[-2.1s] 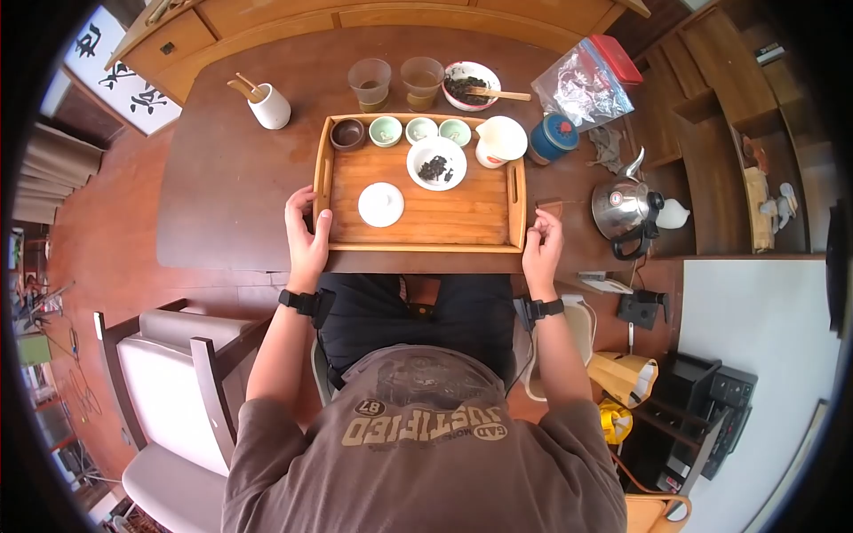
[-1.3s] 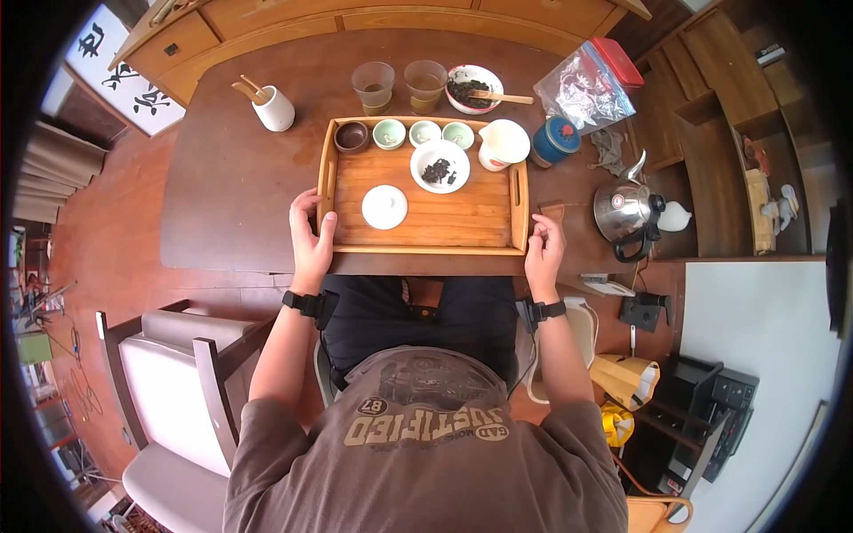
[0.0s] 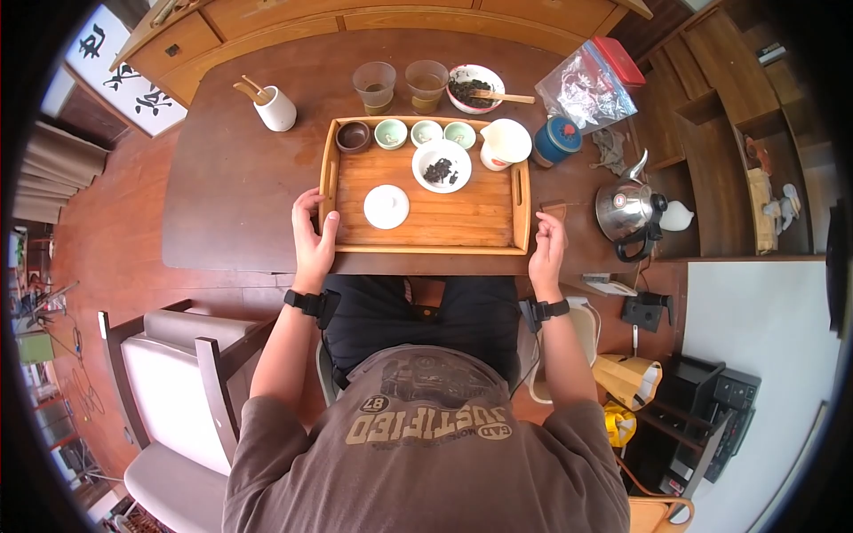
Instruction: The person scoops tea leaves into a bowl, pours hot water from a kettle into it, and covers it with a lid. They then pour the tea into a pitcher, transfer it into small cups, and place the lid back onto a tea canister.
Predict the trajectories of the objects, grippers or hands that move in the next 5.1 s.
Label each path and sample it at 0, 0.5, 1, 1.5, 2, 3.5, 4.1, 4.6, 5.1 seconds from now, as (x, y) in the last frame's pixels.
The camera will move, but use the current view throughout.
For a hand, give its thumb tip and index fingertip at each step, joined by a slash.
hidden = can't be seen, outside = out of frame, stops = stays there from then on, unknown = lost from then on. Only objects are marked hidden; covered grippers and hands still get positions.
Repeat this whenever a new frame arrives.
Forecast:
left hand: (333, 214)/(322, 198) (334, 214)/(322, 199) (334, 214)/(322, 198) (333, 214)/(322, 198) (333, 213)/(321, 198) (334, 211)/(321, 197) (338, 212)/(324, 197) (336, 214)/(324, 199) (410, 218)/(396, 187)

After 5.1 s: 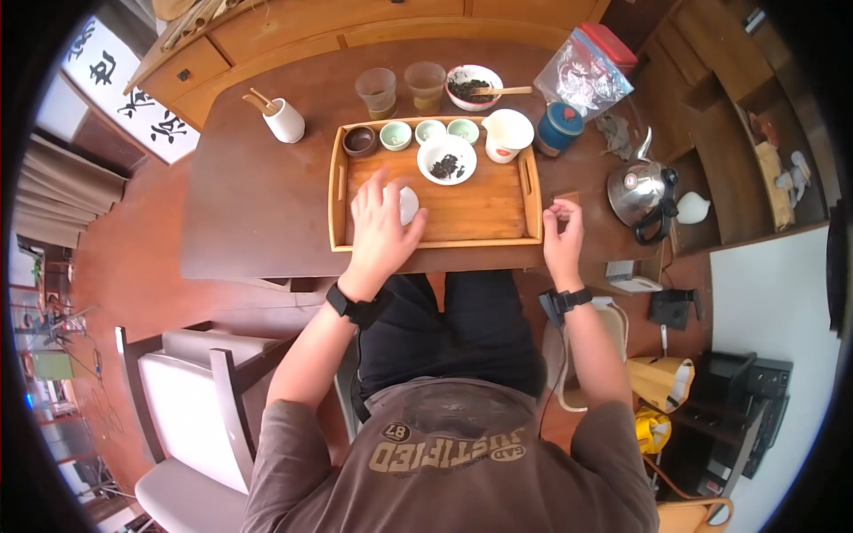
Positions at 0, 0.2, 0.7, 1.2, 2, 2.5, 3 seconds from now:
left hand: (418, 210)/(401, 179) (446, 196)/(422, 153) (453, 195)/(423, 156) (450, 194)/(422, 161) stops
right hand: (548, 210)/(554, 204) (552, 210)/(559, 201) (525, 87)/(533, 78) (505, 76)/(512, 81) (484, 79)/(487, 81) (482, 74)/(488, 75) (502, 63)/(504, 67)

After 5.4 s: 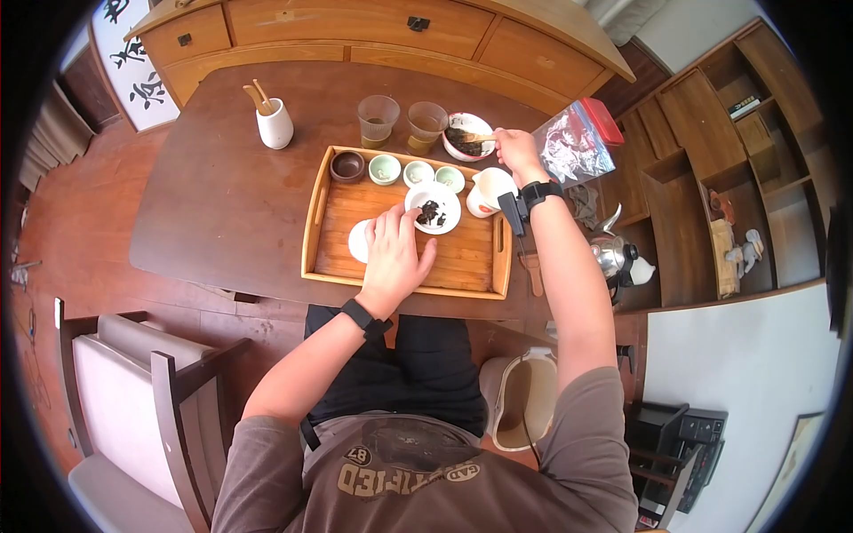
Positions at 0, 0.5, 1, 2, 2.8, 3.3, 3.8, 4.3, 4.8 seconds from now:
right hand: (494, 129)/(491, 143) (494, 127)/(492, 135) (503, 123)/(502, 127) (498, 134)/(496, 141) (495, 133)/(492, 140) (488, 126)/(485, 130) (501, 126)/(499, 132) (498, 123)/(498, 127) (494, 125)/(491, 132)

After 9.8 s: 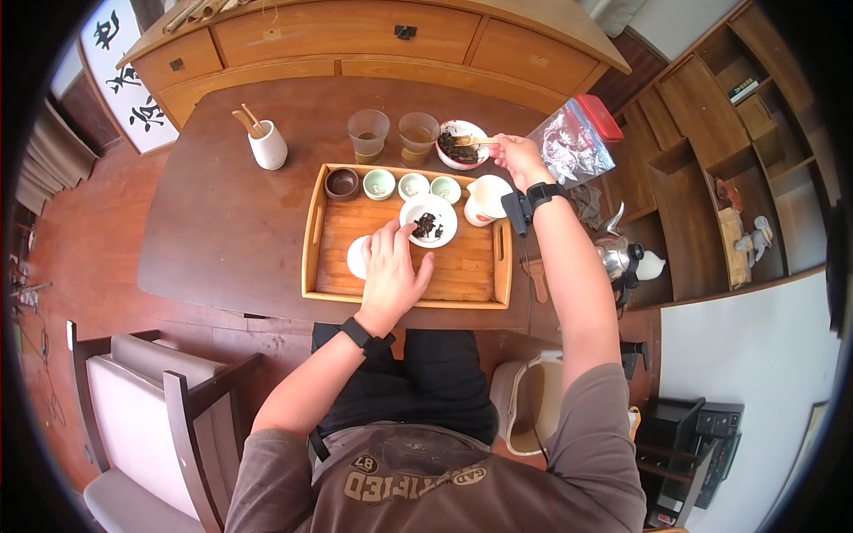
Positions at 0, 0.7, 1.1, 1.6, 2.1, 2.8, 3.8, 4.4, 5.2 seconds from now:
wooden tea scoop: (482, 141) (491, 134) (495, 146) (460, 218) (468, 238) (467, 240) (470, 236) (503, 152) (485, 125)
left hand: (427, 255)/(410, 226) (427, 255)/(410, 225) (424, 253)/(407, 223) (422, 252)/(403, 222) (396, 258)/(379, 220) (394, 247)/(382, 218) (406, 238)/(390, 211) (407, 242)/(394, 217) (425, 255)/(398, 218)
right hand: (499, 134)/(491, 140) (506, 134)/(499, 137) (522, 150)/(512, 153) (483, 222)/(476, 215) (497, 249)/(488, 236) (484, 262)/(483, 245) (493, 256)/(493, 243) (528, 144)/(522, 143) (496, 115)/(495, 120)

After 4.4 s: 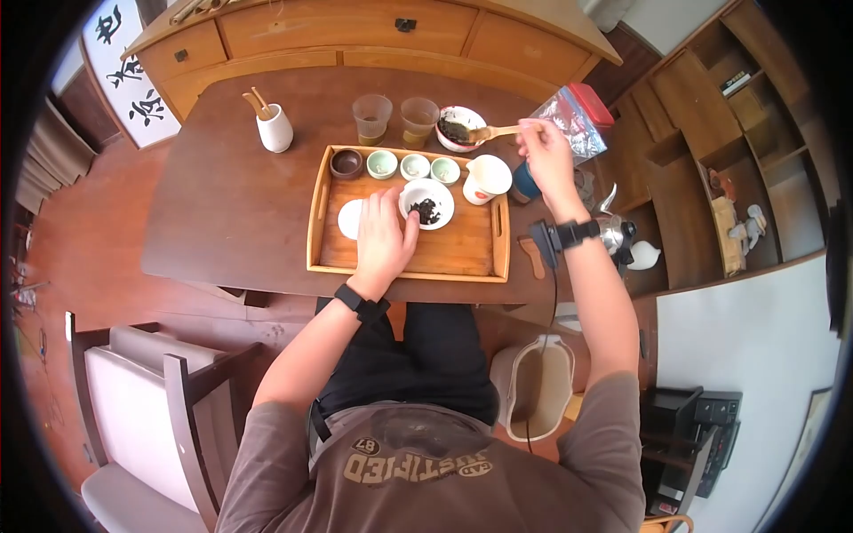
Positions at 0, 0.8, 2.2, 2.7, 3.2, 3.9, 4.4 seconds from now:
wooden tea scoop: (500, 131) (482, 110) (488, 121) (489, 130) (461, 200) (450, 202) (489, 124)
left hand: (410, 214)/(398, 191) (427, 227)/(402, 191) stops
right hand: (523, 123)/(517, 123) (492, 100)/(491, 105) (506, 118)/(499, 122) (519, 130)/(510, 135) (479, 203)/(474, 197) (469, 207)/(468, 199) (517, 123)/(511, 122)

